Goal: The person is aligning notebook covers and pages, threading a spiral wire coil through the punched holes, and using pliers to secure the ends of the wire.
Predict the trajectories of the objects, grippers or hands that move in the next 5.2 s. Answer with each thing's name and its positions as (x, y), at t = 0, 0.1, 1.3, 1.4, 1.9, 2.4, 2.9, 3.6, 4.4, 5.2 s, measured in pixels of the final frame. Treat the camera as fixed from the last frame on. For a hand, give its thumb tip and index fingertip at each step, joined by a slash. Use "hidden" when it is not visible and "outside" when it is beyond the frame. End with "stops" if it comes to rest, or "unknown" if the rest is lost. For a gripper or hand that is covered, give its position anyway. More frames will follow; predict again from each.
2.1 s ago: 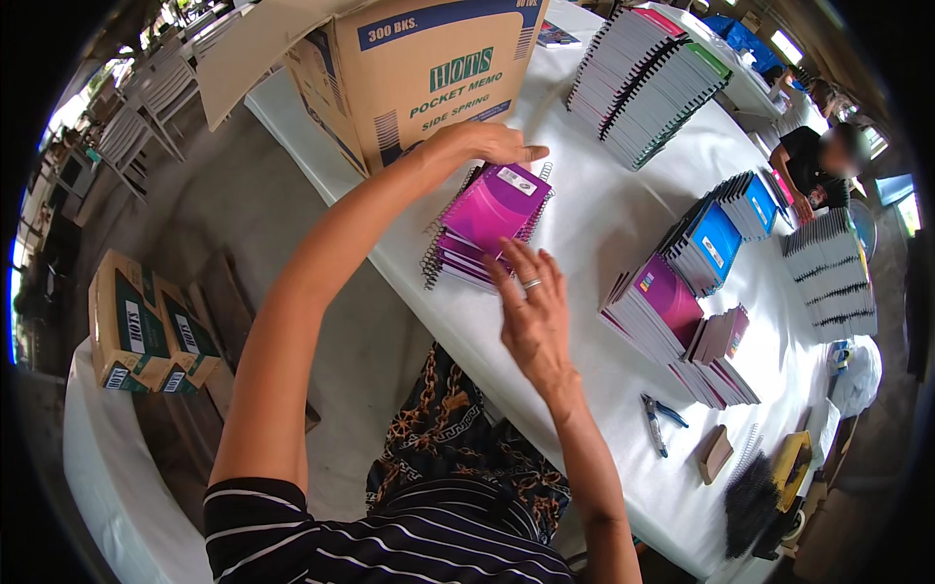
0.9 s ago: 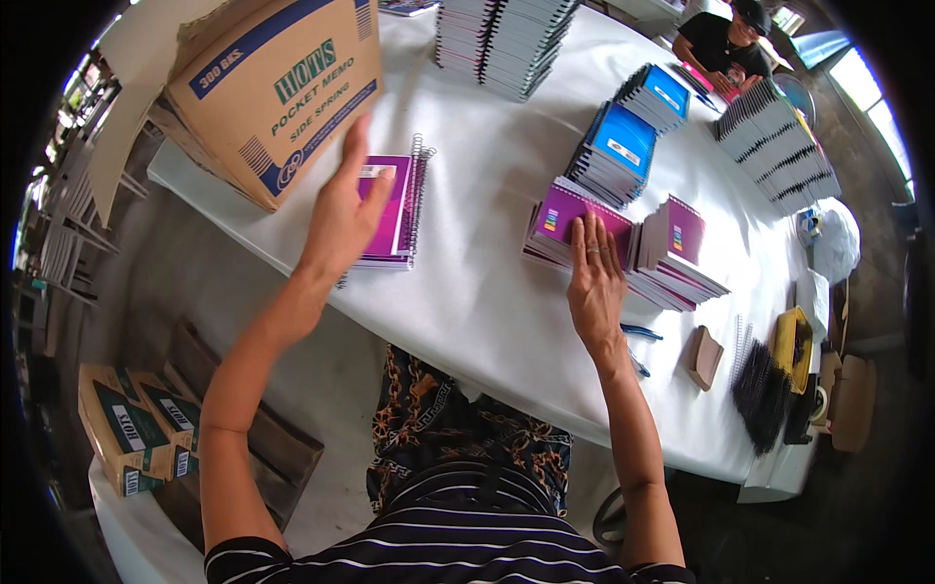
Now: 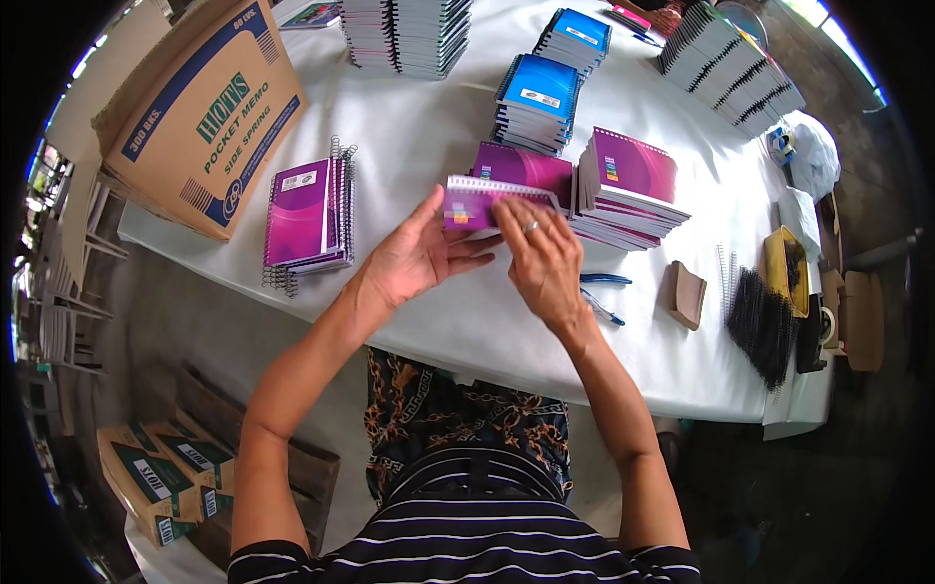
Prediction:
purple notebook: (498, 206) (503, 178) (500, 174) (501, 174) (500, 173) (502, 172) (501, 172) (510, 143) (522, 318) (545, 332)
left hand: (439, 189)/(481, 205) (431, 181)/(480, 201) (439, 215)/(437, 191) (441, 216)/(437, 192) (455, 207)/(436, 165) (468, 201)/(443, 144) (464, 196)/(446, 136) (408, 158)/(435, 164) (507, 326)/(460, 230) (525, 341)/(557, 299)
right hand: (517, 241)/(498, 202) (517, 217)/(509, 176) (511, 201)/(504, 179) (512, 199)/(505, 179) (512, 198)/(505, 178) (514, 196)/(506, 176) (511, 199)/(500, 180) (528, 183)/(520, 156) (520, 329)/(540, 311) (710, 258)/(720, 258)

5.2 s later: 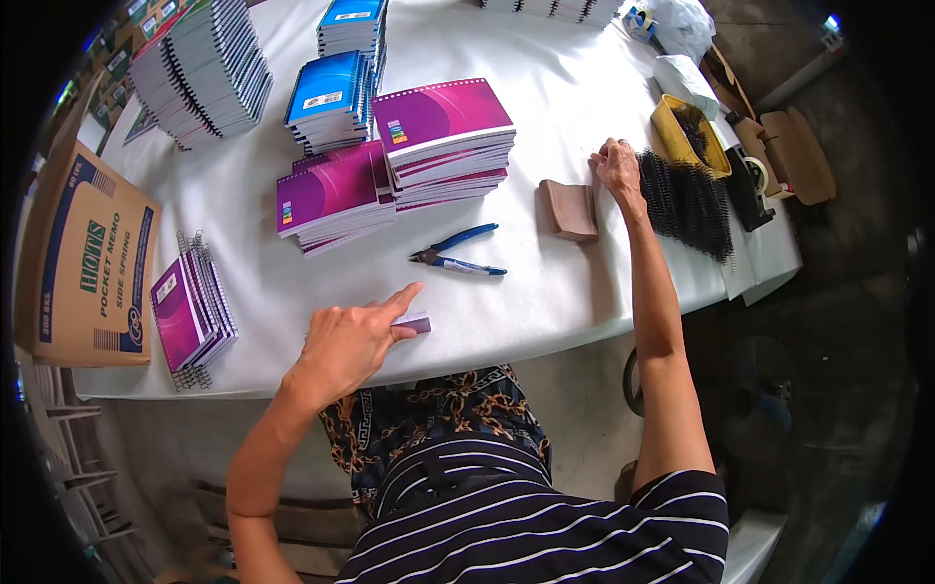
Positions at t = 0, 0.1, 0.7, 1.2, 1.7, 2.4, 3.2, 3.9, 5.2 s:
purple notebook: (392, 327) (392, 330) (391, 325) (389, 325) (387, 325) (383, 328) (392, 361) (377, 350) (361, 335)
black spiral wire coil: hidden hidden (624, 171) (465, 288) (470, 294) (482, 305) (482, 352) (461, 338) (438, 323)
brown pad block: (568, 209) (568, 209) (568, 209) (568, 209) (568, 209) (568, 209) (564, 204) (601, 169) (403, 314)
left hand: (405, 334)/(416, 280) (410, 332)/(417, 275) (412, 321)/(418, 270) (409, 322)/(411, 270) (412, 324)/(413, 264) (414, 328)/(421, 279) (420, 374)/(447, 322) (382, 357)/(383, 283) (376, 339)/(307, 251)
right hand: (592, 156)/(604, 152) (609, 148)/(605, 147) (627, 156)/(616, 157) (446, 303)/(429, 286) (445, 313)/(442, 292) (454, 321)/(440, 304) (582, 242)/(559, 192) (639, 178)/(567, 155) (416, 318)/(394, 299)

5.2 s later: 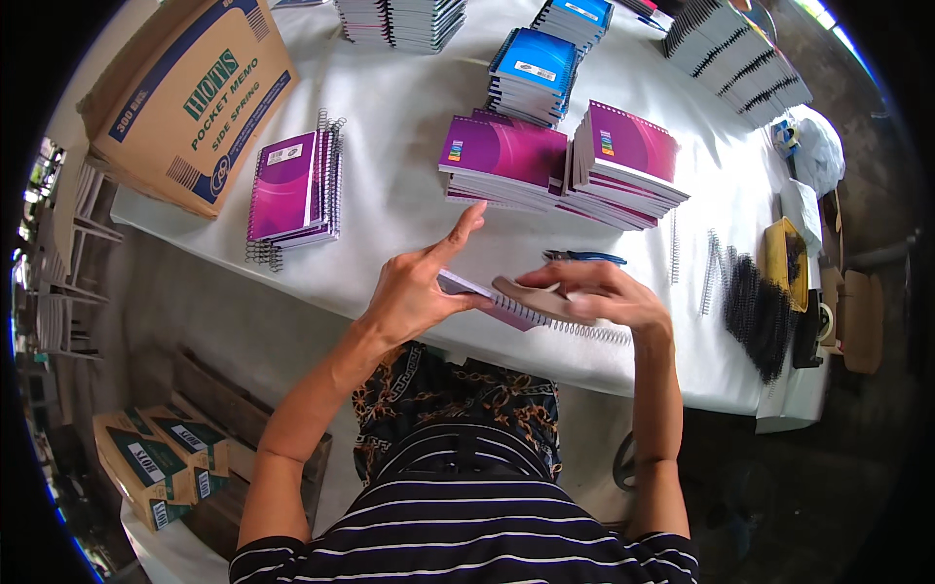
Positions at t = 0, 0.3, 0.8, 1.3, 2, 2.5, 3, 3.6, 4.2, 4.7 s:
purple notebook: (485, 299) (477, 298) (468, 292) (479, 291) (477, 295) (482, 303) (479, 319) (481, 301) stops
black spiral wire coil: (562, 324) (561, 337) (559, 336) (560, 315) (561, 313) (557, 313) (543, 339) (543, 321) (525, 311) (515, 315)
brown pad block: (541, 301) (532, 312) (524, 297) (531, 255) (531, 255) (531, 255) (531, 266) (524, 293) (512, 286) (480, 285)
left hand: (490, 309)/(480, 197) (486, 312)/(471, 201) (479, 310)/(492, 239) (474, 308)/(493, 271) (479, 306)/(488, 275) (486, 302)/(496, 289) (454, 327)/(489, 291) (472, 308)/(441, 198) (470, 301)/(445, 201) (473, 302)/(434, 193)
right hand: (556, 311)/(523, 282) (568, 316)/(526, 283) (543, 318)/(517, 277) (510, 310)/(516, 296) (512, 311)/(513, 295) (509, 312)/(509, 297) (534, 310)/(533, 281) (554, 310)/(503, 270) (521, 303)/(493, 266) (504, 303)/(482, 260)

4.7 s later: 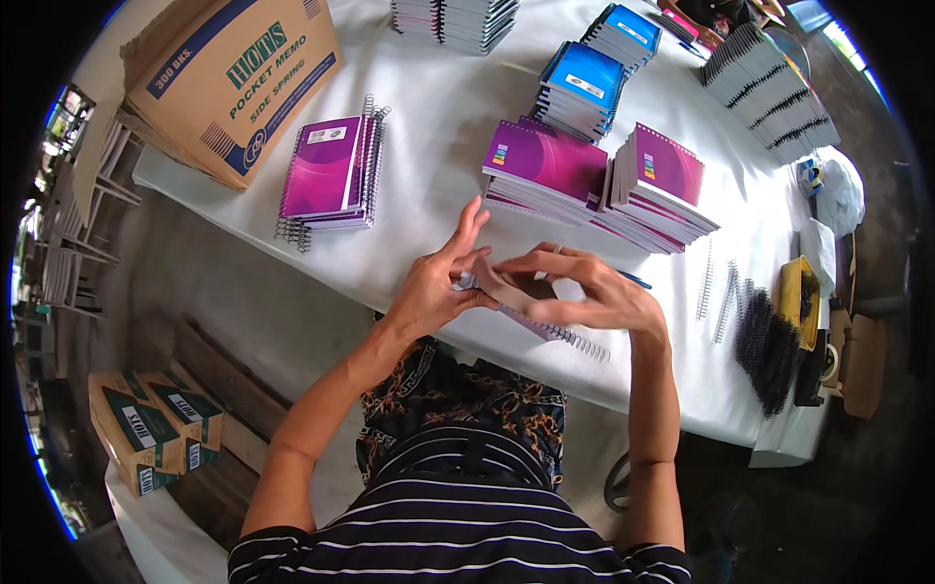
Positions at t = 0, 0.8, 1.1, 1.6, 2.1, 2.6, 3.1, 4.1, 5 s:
purple notebook: (511, 308) (500, 278) (500, 256) (530, 253) (378, 128) (336, 152) stops
purple notebook: (544, 161) (544, 161) (544, 161) (544, 161) (544, 161) (539, 155) (533, 167) (539, 305) (526, 305)
black spiral wire coil: (541, 323) (514, 268) (516, 247) (544, 251) (410, 129) (370, 147) stops
black spiral wire coil: (706, 283) (706, 283) (706, 283) (706, 283) (706, 283) (706, 283) (706, 283) (706, 283) (611, 320)
blue-handled pliers: (631, 279) (631, 279) (605, 300) (556, 327) (576, 281) (623, 287) stops
brown pad block: (514, 289) (669, 293) stops
left hand: (498, 305)/(471, 194) (485, 286)/(505, 244) (497, 292)/(496, 231) (497, 283)/(518, 231) (378, 185)/(378, 127) (425, 217)/(416, 167) (447, 177)/(476, 197) (554, 325)/(578, 250) (551, 325)/(574, 280)
right hand: (534, 309)/(513, 265) (621, 306)/(632, 272) (575, 311)/(583, 274) (522, 339)/(526, 303) (585, 294)/(588, 270) (547, 198)/(538, 168) (539, 214)/(533, 180) (543, 319)/(552, 300) (581, 326)/(586, 305)

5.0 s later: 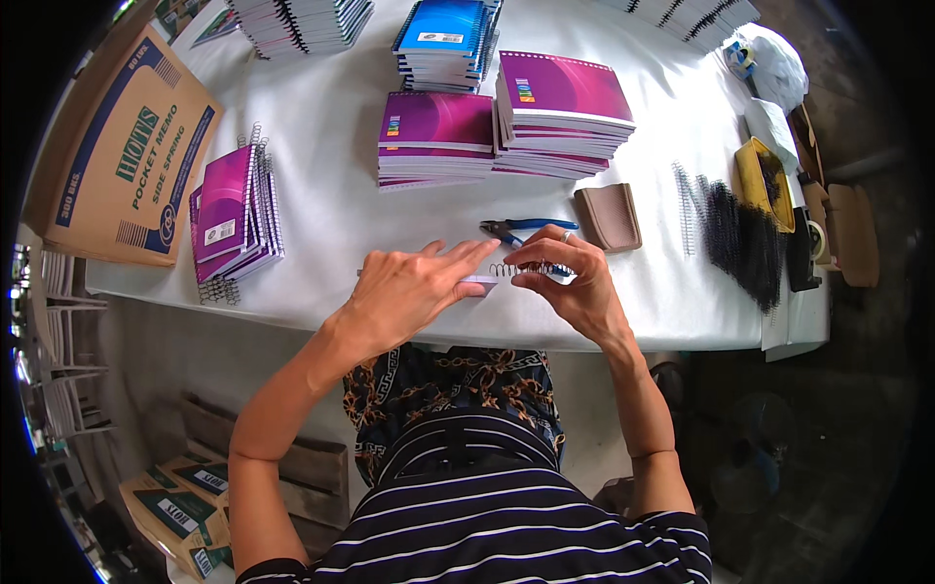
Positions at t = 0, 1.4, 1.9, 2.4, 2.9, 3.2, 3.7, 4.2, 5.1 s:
purple notebook: (446, 282) (444, 288) (444, 276) (438, 278) (440, 283) (440, 281) (439, 308) (436, 285) (442, 270)
black spiral wire coil: (533, 270) (537, 298) (541, 268) (534, 261) (535, 276) (545, 279) (530, 337) (521, 315) (492, 270)
blue-handled pliers: (523, 234) (515, 236) (528, 298) (512, 297) (563, 271) stops
brown pad block: (608, 218) (608, 218) (608, 218) (608, 218) (608, 218) (608, 218) (611, 220) (514, 276) (493, 240)
left hand: (482, 293)/(492, 239) (487, 296)/(501, 253) (493, 286)/(502, 249) (489, 284)/(507, 243) (479, 290)/(502, 237) (478, 291)/(502, 243) (454, 318)/(493, 292) (441, 298)/(463, 227) (437, 272)/(430, 174)
right hand: (516, 283)/(512, 261) (527, 255)/(525, 213) (519, 318)/(544, 282) (506, 311)/(528, 306) (511, 296)/(525, 248) (514, 286)/(517, 268) (645, 241)/(616, 210) (538, 299)/(491, 260) (519, 238)/(485, 225)

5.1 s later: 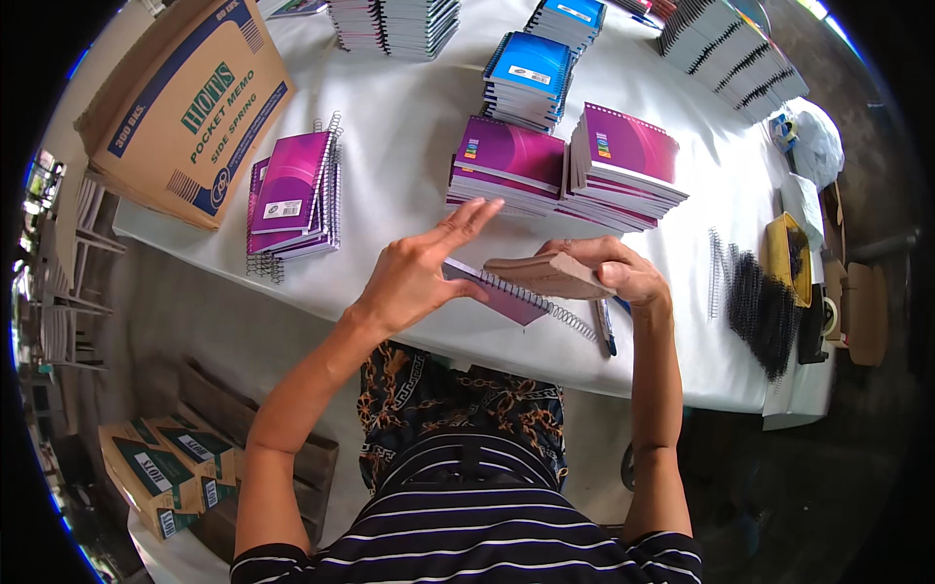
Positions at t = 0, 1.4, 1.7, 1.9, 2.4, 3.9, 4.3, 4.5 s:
purple notebook: (497, 293) (494, 301) (504, 288) (487, 291) (490, 294) (435, 228) (328, 206) (287, 134)
black spiral wire coil: (541, 302) (507, 297) (513, 279) (502, 287) (504, 291) (459, 230) (352, 203) (263, 135)
blue-handled pliers: (609, 318) (609, 318) (609, 318) (609, 318) (609, 318) (550, 297) (564, 289) (564, 289)
brown pad block: (549, 274) (556, 275) (693, 279) (684, 283) stops
left hand: (487, 295)/(501, 203) (459, 297)/(472, 230) (468, 297)/(492, 242) (461, 301)/(476, 235) (464, 302)/(490, 259) (422, 260)/(434, 203) (287, 225)/(299, 148) (237, 132)/(248, 92)
right hand: (572, 277)/(539, 259) (575, 298)/(565, 266) (690, 291)/(702, 260) (511, 300)/(517, 281) (518, 304)/(520, 283) (544, 306)/(538, 283) (412, 246)/(429, 154) (314, 175)/(290, 135)

